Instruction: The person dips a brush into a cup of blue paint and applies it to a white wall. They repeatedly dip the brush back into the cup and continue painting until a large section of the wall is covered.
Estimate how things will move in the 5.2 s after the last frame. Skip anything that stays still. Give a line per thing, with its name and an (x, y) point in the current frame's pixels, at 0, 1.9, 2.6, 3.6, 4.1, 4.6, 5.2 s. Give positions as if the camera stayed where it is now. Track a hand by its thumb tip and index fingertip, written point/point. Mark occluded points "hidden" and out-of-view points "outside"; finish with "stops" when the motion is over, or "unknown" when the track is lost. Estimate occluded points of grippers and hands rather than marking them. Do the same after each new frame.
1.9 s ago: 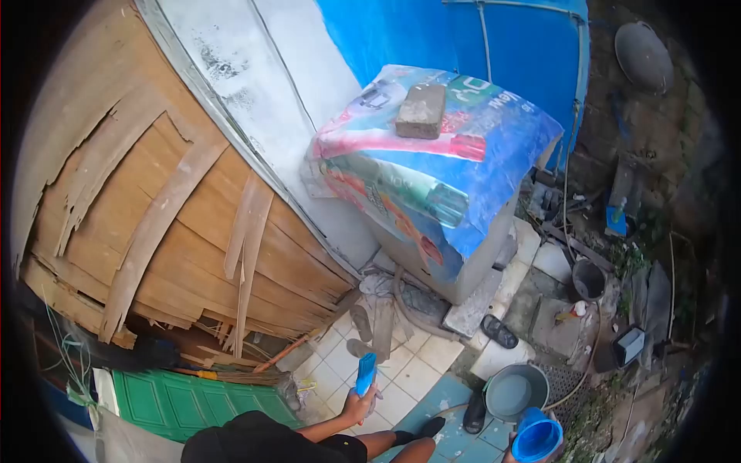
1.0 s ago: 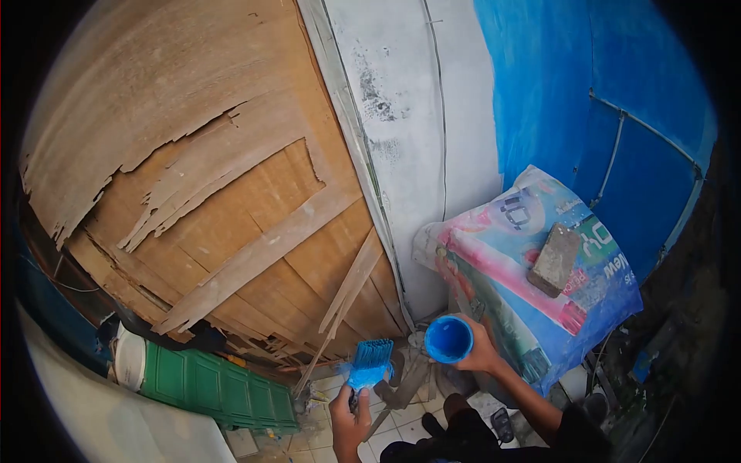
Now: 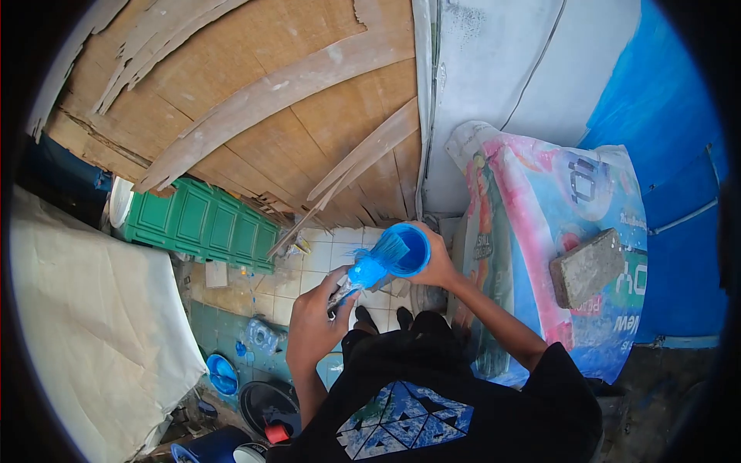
paintbrush with orange-tipped handle: (366, 273) (346, 304) (365, 301) (377, 288) (380, 291) (382, 291) (389, 275)
blue plastic paint cup: (405, 250) (382, 253) (385, 278) (393, 270) (394, 275) (393, 279) (397, 269)
left hand: (354, 294)/(348, 272) (367, 310)/(355, 298) (378, 309)/(360, 296) (381, 300)/(365, 289) (382, 301)/(367, 288) (387, 297)/(371, 283) (401, 281)/(386, 267)
right hand: (390, 271)/(396, 233) (368, 296)/(362, 257) (378, 304)/(370, 266) (385, 292)/(384, 253) (386, 301)/(383, 258) (384, 300)/(381, 263) (386, 292)/(385, 253)

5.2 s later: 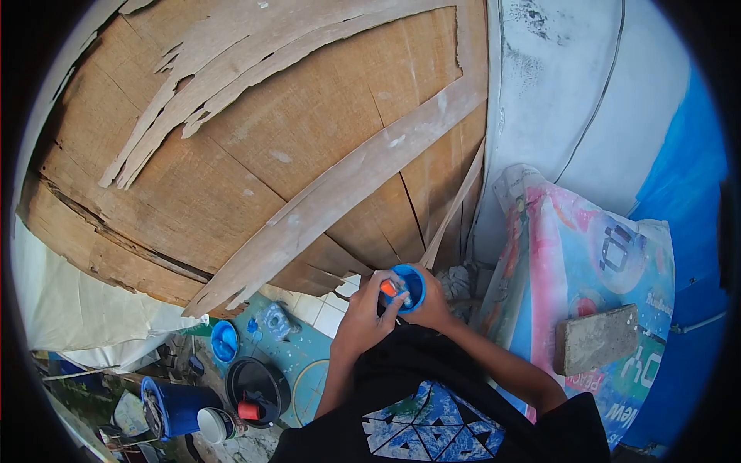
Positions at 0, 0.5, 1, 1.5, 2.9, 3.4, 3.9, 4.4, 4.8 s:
paintbrush with orange-tipped handle: (396, 287) (384, 295) (364, 308) (360, 308) (364, 306) (349, 312) (354, 318) (365, 317) (380, 308)
blue plastic paint cup: (408, 288) (404, 291) (398, 295) (391, 300) (392, 299) (392, 300) (387, 304) (393, 295) (406, 279)
left hand: (404, 296)/(395, 279) (380, 305)/(370, 290) (348, 323)/(333, 315) (346, 323)/(332, 316) (355, 328)/(339, 324) (337, 329)/(319, 323) (345, 334)/(325, 329) (343, 339)/(333, 328) (381, 324)/(368, 319)
right hand: (392, 306)/(402, 271) (392, 308)/(402, 273) (389, 315)/(396, 276) (384, 320)/(389, 281) (382, 312)/(389, 280) (383, 316)/(387, 279) (378, 322)/(382, 284) (384, 314)/(392, 276) (398, 297)/(406, 259)

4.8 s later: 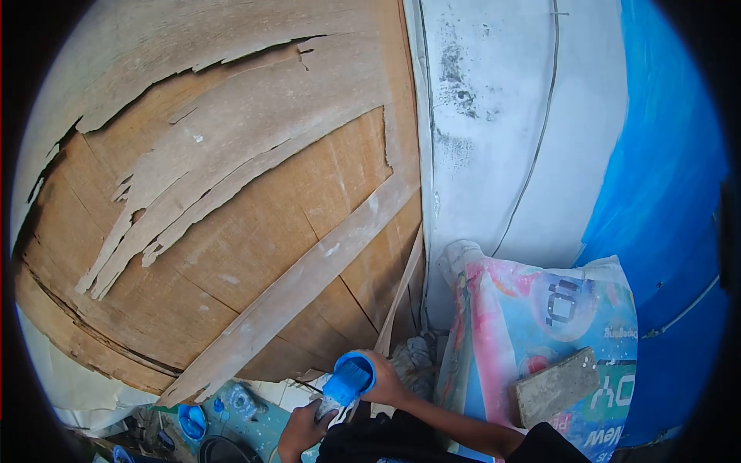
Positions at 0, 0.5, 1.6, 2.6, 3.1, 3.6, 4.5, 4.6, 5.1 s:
paintbrush with orange-tipped handle: (336, 398) (376, 325) (399, 243) (480, 148) (465, 201) (466, 194) (466, 108) (464, 128) (456, 203)
blue plastic paint cup: (355, 373) (380, 351) (363, 356) (349, 364) (350, 367) (344, 361) (345, 358) (345, 358) (348, 364)
left hand: (338, 413)/(326, 408) (374, 346)/(379, 348) (401, 255)/(404, 268) (484, 158)/(487, 166) (468, 207)/(470, 217) (463, 196)/(466, 191) (463, 117)/(470, 124) (464, 139)/(470, 145) (455, 211)/(459, 217)
right hand: (350, 388)/(353, 356) (361, 364)/(376, 332) (350, 372)/(356, 339) (354, 388)/(354, 353) (355, 391)/(352, 360) (350, 387)/(350, 352) (346, 382)/(350, 346) (350, 382)/(352, 350) (352, 390)/(350, 358)

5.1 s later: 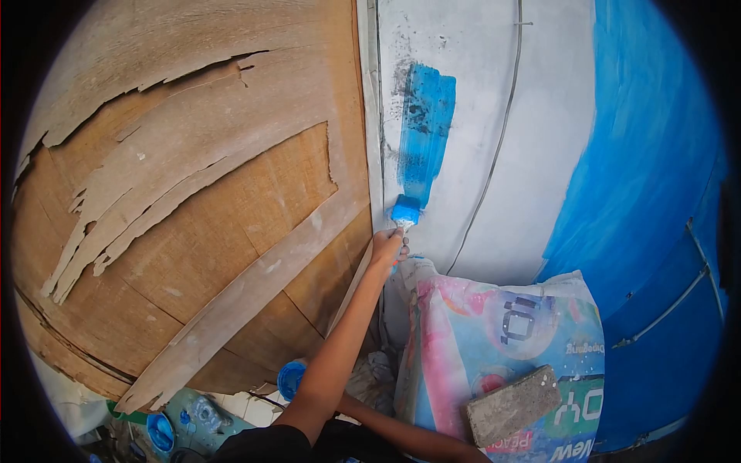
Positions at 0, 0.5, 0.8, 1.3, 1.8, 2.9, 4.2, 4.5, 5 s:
paintbrush with orange-tipped handle: (404, 220) (442, 162) (463, 73) (447, 178) (464, 157) (401, 253) (417, 214) (410, 254) (403, 255)
blue plastic paint cup: (293, 380) (305, 385) (312, 387) (297, 376) hidden (292, 375) hidden (304, 395) (302, 390)
left hand: (402, 228)/(407, 235) (432, 162)/(427, 157) (451, 75)/(445, 72) (448, 190)/(453, 191) (453, 153)/(447, 149) (399, 258)/(401, 253) (414, 222)/(418, 228) (405, 259)/(408, 260) (398, 250)/(397, 250)
right hand: (297, 405)/(296, 374) (292, 394)/(299, 358) (292, 395)/(298, 362) (300, 401)/(300, 369) (293, 397)/(298, 360) (298, 396)/(302, 363) (301, 400)/(293, 365) stops

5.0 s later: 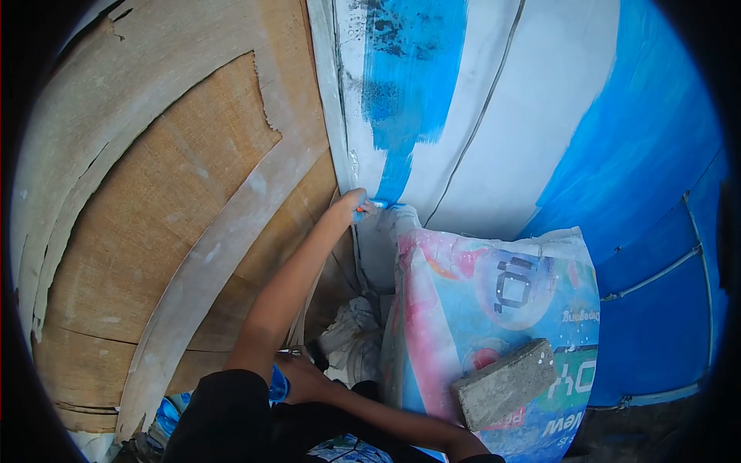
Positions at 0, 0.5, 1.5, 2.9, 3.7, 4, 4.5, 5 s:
paintbrush with orange-tipped handle: (376, 205) (378, 141) (363, 209) outside (354, 23) outside (353, 80) (364, 29)
left hand: (369, 199)/(369, 199) (362, 136)/(357, 134) (364, 220)/(370, 225) (345, 11)/outside (344, 37)/(337, 34) outside (345, 125)/(343, 111) (356, 46)/(344, 38)
right hand: (275, 397)/(264, 356) (273, 394)/(264, 360) (279, 402)/(263, 363) (279, 407)/(267, 378) stops

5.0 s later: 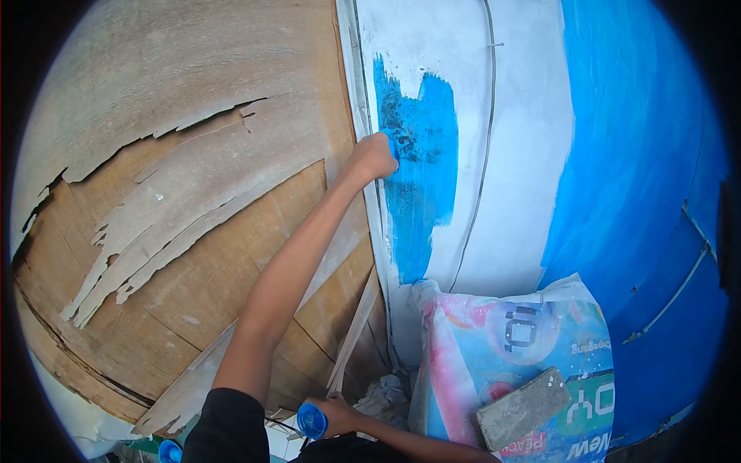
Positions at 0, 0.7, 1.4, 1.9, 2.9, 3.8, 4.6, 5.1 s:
paintbrush with orange-tipped handle: (391, 148) (399, 129) (412, 38) (409, 84) outside (430, 136) (439, 50) (434, 160)
left hand: (387, 160)/(380, 154) (392, 154)/(390, 143) (401, 23)/(395, 28) (402, 112)/(403, 95) outside (416, 122)/(413, 129) (432, 73)/(431, 63) (425, 155)/(420, 147)

